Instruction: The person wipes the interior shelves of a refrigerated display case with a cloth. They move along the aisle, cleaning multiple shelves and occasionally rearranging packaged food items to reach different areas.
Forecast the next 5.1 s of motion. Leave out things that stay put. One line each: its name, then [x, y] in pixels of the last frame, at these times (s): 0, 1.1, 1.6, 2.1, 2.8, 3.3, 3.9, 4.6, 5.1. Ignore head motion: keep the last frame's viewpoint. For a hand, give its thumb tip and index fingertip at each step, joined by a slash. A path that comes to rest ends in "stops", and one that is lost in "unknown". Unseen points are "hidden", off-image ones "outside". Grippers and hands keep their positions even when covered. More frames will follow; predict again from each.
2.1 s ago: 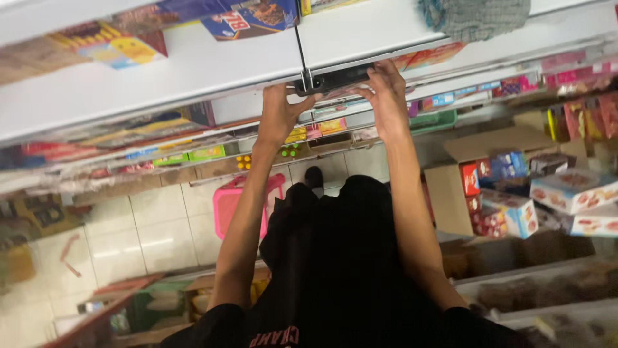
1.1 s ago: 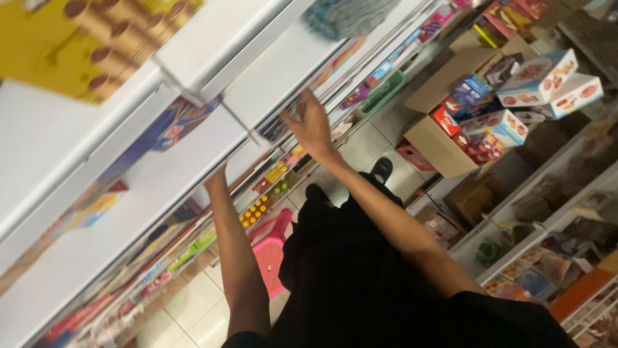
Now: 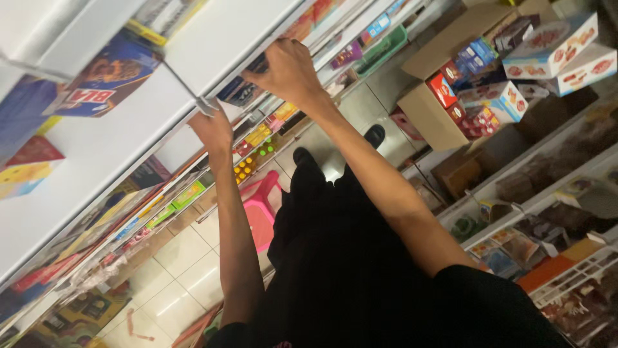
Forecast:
left hand: [208, 93]/[199, 86] [317, 137]/[311, 121] [483, 146]/[492, 124] outside [603, 202]/[587, 214] [399, 171]/[394, 182] [325, 212]/[335, 215] [180, 272]/[192, 272] [185, 248]/[177, 267]
right hand: [245, 76]/[256, 58] [317, 130]/[320, 113] [489, 134]/[483, 119] outside [493, 193]/[478, 198] [368, 187]/[362, 194] [277, 233]/[271, 232] [146, 259]/[140, 258] [149, 223]/[146, 216]

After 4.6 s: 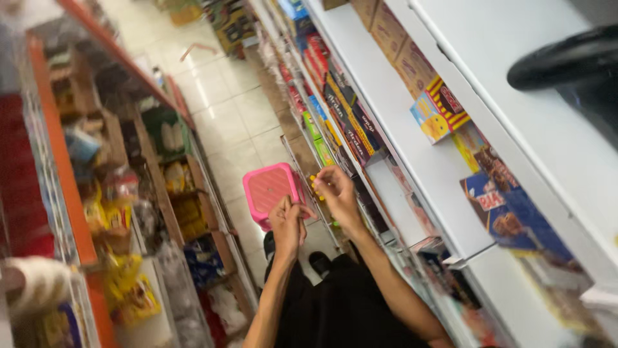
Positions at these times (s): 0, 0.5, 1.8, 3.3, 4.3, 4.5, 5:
left hand: [295, 200]/[293, 211] [316, 213]/[303, 204] outside outside outside outside outside
right hand: [316, 181]/[318, 177] [352, 204]/[358, 202] outside outside outside outside outside

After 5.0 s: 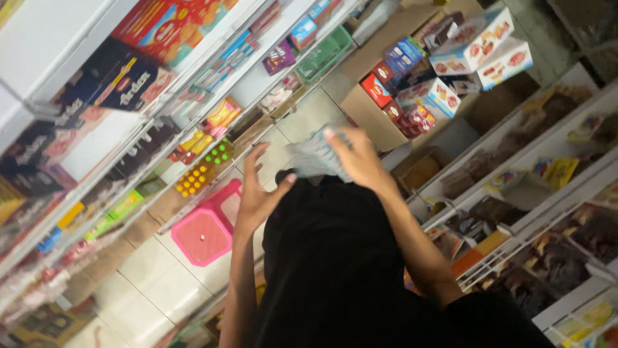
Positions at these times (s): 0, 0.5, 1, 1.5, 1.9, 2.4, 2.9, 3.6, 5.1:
blue-grey checked cloth: [319, 157] [320, 179] [352, 153] [330, 155] [403, 144] [489, 111] [464, 108] [442, 114] [515, 58]
open cardboard box of snack packs: [420, 82] [420, 82] [420, 82] [420, 82] [420, 82] [470, 53] [439, 68] [421, 74] [398, 54]
left hand: [291, 177]/[266, 145] [318, 172]/[313, 152] [328, 150]/[326, 130] [350, 108]/[362, 93] [387, 102]/[394, 98] [446, 49]/[442, 47] [424, 55]/[417, 43] [399, 58]/[394, 53] [483, 79]/[482, 59]
right hand: [329, 134]/[326, 140] [318, 191]/[318, 157] [351, 159]/[350, 142] [325, 178]/[332, 154] [380, 169]/[389, 149] [498, 106]/[485, 107] [435, 104]/[447, 114] [419, 118]/[417, 115] [485, 73]/[470, 74]

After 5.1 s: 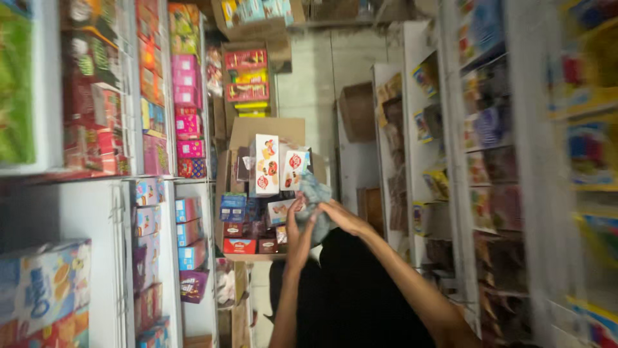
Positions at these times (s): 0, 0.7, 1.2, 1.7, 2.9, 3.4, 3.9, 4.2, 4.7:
blue-grey checked cloth: [314, 203] [347, 232] [399, 313] [395, 255] outside outside outside outside outside
left hand: [316, 215]/[302, 198] [330, 286]/[296, 244] outside/[373, 297] [362, 269]/[371, 256] outside outside outside outside outside
right hand: [314, 202]/[308, 203] [347, 247]/[348, 206] outside/[397, 316] [452, 280]/[433, 251] outside outside outside outside outside

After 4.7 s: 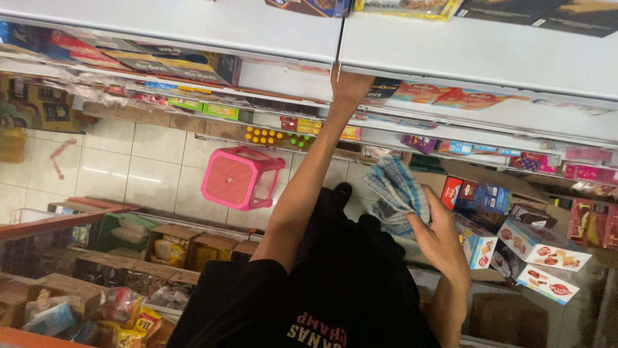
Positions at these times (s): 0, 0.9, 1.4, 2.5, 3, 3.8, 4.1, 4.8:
blue-grey checked cloth: [398, 193] [494, 271] outside outside outside outside outside outside
left hand: [376, 60]/[374, 44] [478, 277]/[489, 271] [523, 339]/[541, 332] outside outside outside outside outside
right hand: [409, 212]/[412, 187] [483, 285]/[503, 281] outside outside outside outside outside outside

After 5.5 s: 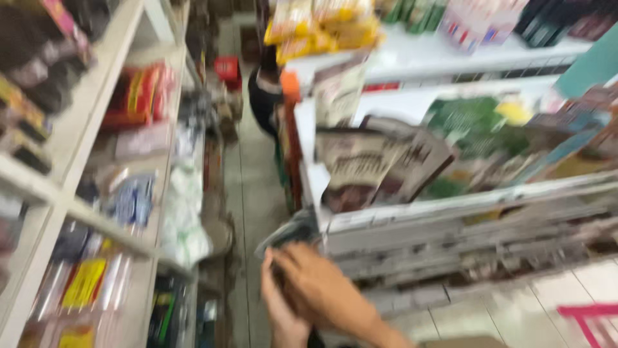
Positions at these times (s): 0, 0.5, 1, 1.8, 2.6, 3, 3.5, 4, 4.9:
blue-grey checked cloth: [292, 235] [289, 133] [292, 137] [326, 175] [338, 244] [372, 289] [364, 264] [394, 237] [396, 248]
cream brownie mix pouch: [340, 89] [340, 89] [340, 89] [335, 127] hidden hidden hidden hidden [365, 124]
left hand: [268, 258]/[289, 243] [289, 161]/[300, 156] [303, 191]/[310, 166] [315, 219]/[326, 197] [346, 273]/[340, 245] [366, 313]/[368, 293] [338, 305]/[333, 253] [311, 263]/[311, 236] [315, 282]/[324, 249]
right hand: [289, 288]/[270, 253] [364, 268]/[377, 245] [361, 252]/[379, 235] [360, 250]/[380, 233] [364, 260]/[383, 235] [381, 323]/[382, 290] [374, 305]/[399, 281] [390, 237]/[426, 232] [394, 250]/[420, 245]

